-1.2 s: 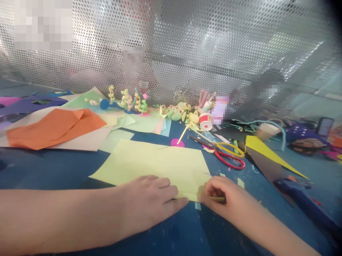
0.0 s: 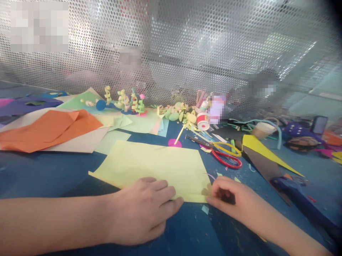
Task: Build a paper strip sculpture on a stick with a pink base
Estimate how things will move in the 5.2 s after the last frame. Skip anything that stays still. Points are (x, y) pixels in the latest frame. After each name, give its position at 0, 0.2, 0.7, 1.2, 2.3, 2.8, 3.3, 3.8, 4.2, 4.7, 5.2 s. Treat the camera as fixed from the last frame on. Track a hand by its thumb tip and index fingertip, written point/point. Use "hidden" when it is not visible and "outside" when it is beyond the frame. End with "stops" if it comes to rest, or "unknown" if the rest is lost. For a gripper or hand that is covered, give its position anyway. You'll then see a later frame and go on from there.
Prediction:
pale yellow paper sheet: (155, 167) (155, 167) (155, 166) (155, 170) (153, 169) (154, 169) (154, 168) (154, 168) (153, 168) (149, 168) (146, 169)
left hand: (167, 219)/(186, 204) (167, 220)/(186, 205) (171, 220)/(184, 204) (139, 205)/(153, 208) (121, 188)/(131, 193) (122, 191)/(139, 196) (123, 194)/(140, 199) (116, 196)/(146, 201) (114, 196)/(133, 199) (108, 197)/(122, 198) (95, 196)/(107, 197)
right hand: (208, 197)/(217, 203) (207, 198)/(217, 203) (213, 199)/(210, 194) (179, 218)/(164, 198) (176, 216)/(159, 201) (181, 214)/(162, 201) (172, 211)/(153, 196) (172, 212)/(154, 201) (177, 206)/(162, 204) (152, 208)/(134, 197) (152, 205)/(134, 197)

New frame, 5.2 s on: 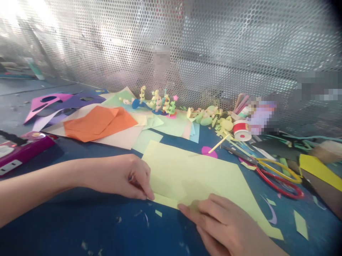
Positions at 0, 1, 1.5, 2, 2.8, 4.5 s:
pale yellow paper sheet: (193, 178) (193, 180) (193, 180) (194, 180) (195, 181) (202, 183)
left hand: (145, 197)/(155, 201) (134, 192)/(144, 196) (135, 191)/(143, 195) (130, 187)/(142, 199) unknown
right hand: (201, 222)/(180, 207) (191, 224)/(171, 206) (190, 225)/(171, 206) (188, 228)/(166, 206) (187, 227)/(166, 205) (263, 247)/(232, 230)

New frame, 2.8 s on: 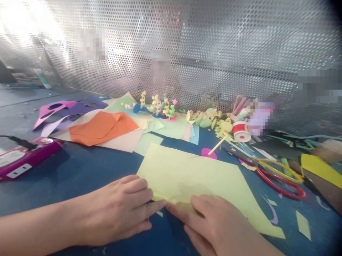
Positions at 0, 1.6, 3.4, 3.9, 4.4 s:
pale yellow paper sheet: (193, 181) (200, 182) (242, 144) (212, 141) (212, 143)
right hand: (187, 225)/(166, 204) (260, 243)/(230, 227) outside/(322, 157) (279, 103)/(249, 115) (265, 99)/(264, 108)

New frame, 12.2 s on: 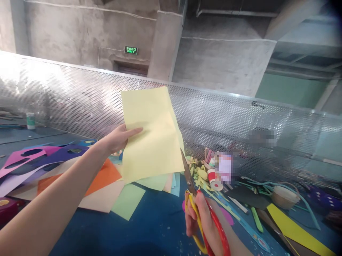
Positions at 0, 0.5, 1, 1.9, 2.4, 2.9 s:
pale yellow paper sheet: (152, 135) (157, 138) (156, 138) (157, 140) stops
left hand: (143, 130)/(147, 127) (149, 138)/(153, 130) (149, 138)/(154, 130) (149, 141)/(155, 134) (148, 141)/(155, 132) (149, 140)/(155, 130)

